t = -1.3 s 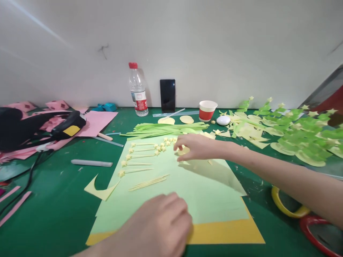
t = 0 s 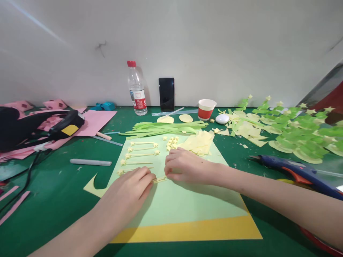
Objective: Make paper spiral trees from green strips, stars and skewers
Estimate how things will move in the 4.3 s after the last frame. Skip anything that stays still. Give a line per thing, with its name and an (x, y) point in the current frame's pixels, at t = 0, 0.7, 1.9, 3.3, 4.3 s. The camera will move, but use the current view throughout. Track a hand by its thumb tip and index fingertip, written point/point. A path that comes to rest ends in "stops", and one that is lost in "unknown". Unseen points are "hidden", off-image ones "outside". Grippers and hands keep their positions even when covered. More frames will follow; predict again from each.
thin yellow paper stick: (160, 179) (212, 179) (261, 145) (249, 211) (267, 221)
left hand: (148, 179)/(153, 185) (212, 175)/(217, 183) (176, 176)/(172, 180) (249, 193)/(253, 206) (234, 193)/(237, 206)
right hand: (166, 177)/(171, 179) (221, 204)/(229, 209) (258, 154)/(251, 161) (237, 210)/(250, 222) (241, 205)/(243, 219)

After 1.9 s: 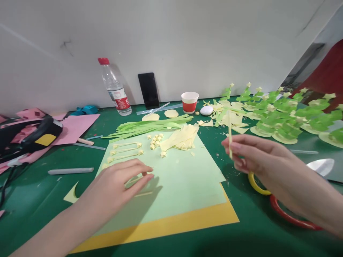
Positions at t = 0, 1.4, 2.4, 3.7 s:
thin yellow paper stick: (230, 136) (215, 203) (231, 210) (216, 189)
left hand: (153, 176)/(152, 179) (215, 186)/(216, 198) (204, 186)/(205, 199) (219, 199)/(225, 226)
right hand: (226, 145)/(223, 152) (206, 203)/(217, 213) (209, 197)/(211, 211) (213, 177)/(226, 191)

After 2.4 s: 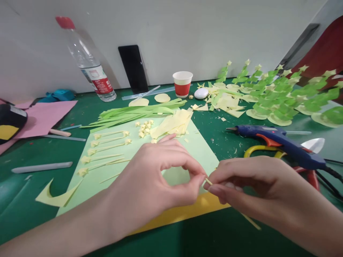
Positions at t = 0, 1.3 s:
thin yellow paper stick: (232, 203) (214, 178)
left hand: (199, 176)/(201, 191) (217, 189)/(222, 216)
right hand: (205, 189)/(207, 204) (210, 165)/(225, 180)

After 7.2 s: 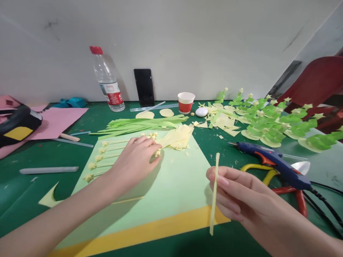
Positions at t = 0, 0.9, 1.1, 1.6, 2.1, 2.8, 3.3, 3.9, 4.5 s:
thin yellow paper stick: (214, 194) (209, 218) (205, 219) (203, 221) (203, 224) (204, 228) (205, 231) (207, 232) (209, 182)
small yellow paper star: (158, 153) (188, 178) (191, 183) (193, 189) (195, 190) (195, 191) (196, 191) (195, 191) (199, 153)
left hand: (161, 155)/(162, 155) (191, 185)/(184, 182) (195, 187)/(187, 189) (197, 191)/(189, 196) (197, 192)/(189, 197) (196, 191)/(192, 197) (195, 193)/(193, 201) (193, 190)/(196, 196) (177, 200)/(179, 206)
right hand: (209, 175)/(214, 194) (200, 202)/(205, 222) (202, 206)/(204, 226) (195, 209)/(199, 227) (192, 209)/(196, 225) (192, 214)/(200, 232) (190, 224)/(203, 239) (190, 223)/(203, 235) (196, 179)/(201, 191)

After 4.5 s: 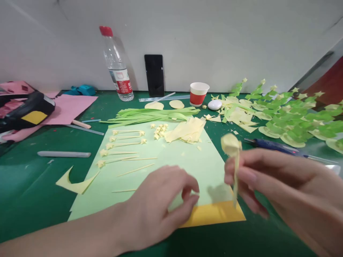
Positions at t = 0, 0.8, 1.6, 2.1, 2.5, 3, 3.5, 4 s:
thin yellow paper stick: (236, 178) (126, 126) stops
small yellow paper star: (230, 145) (112, 129) (114, 130) (111, 129) stops
bunch of thin yellow paper sticks: (136, 170) (136, 170) (136, 170) (136, 170) (136, 170) (137, 180) (164, 164) hidden
left hand: (192, 194)/(195, 199) (192, 248)/(190, 239) (193, 246)/(189, 242) (193, 248)/(188, 242) (193, 237)/(184, 244) (191, 244)/(187, 243) stops
right hand: (224, 174)/(225, 188) (122, 126)/(125, 122) (120, 130)/(124, 126) (124, 122)/(129, 120) (147, 159)/(150, 155) (139, 193)/(144, 180) (168, 165)/(175, 166) (149, 146)/(157, 147)

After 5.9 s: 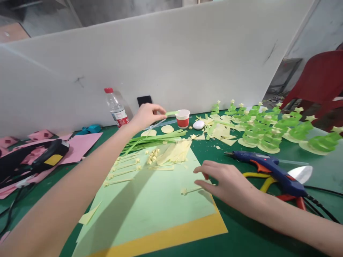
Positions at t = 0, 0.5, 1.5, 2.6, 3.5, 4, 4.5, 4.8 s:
long green paper strip: (169, 114) (182, 101) (205, 237) (221, 225) (223, 226) (225, 230) (216, 231) (210, 237)
left hand: (169, 116)/(166, 117) (175, 73)/(186, 83) (181, 178)/(184, 184) (185, 186)/(187, 187) (180, 188)/(187, 190) (180, 187)/(183, 194) (195, 203)/(179, 205) (198, 203)/(181, 209)
right hand: (197, 179)/(193, 177) (177, 132)/(173, 150) (196, 184)/(198, 192) (184, 189)/(189, 200) (184, 186)/(186, 203) (184, 188)/(186, 206) (183, 203)/(185, 213) (184, 214)/(190, 213)

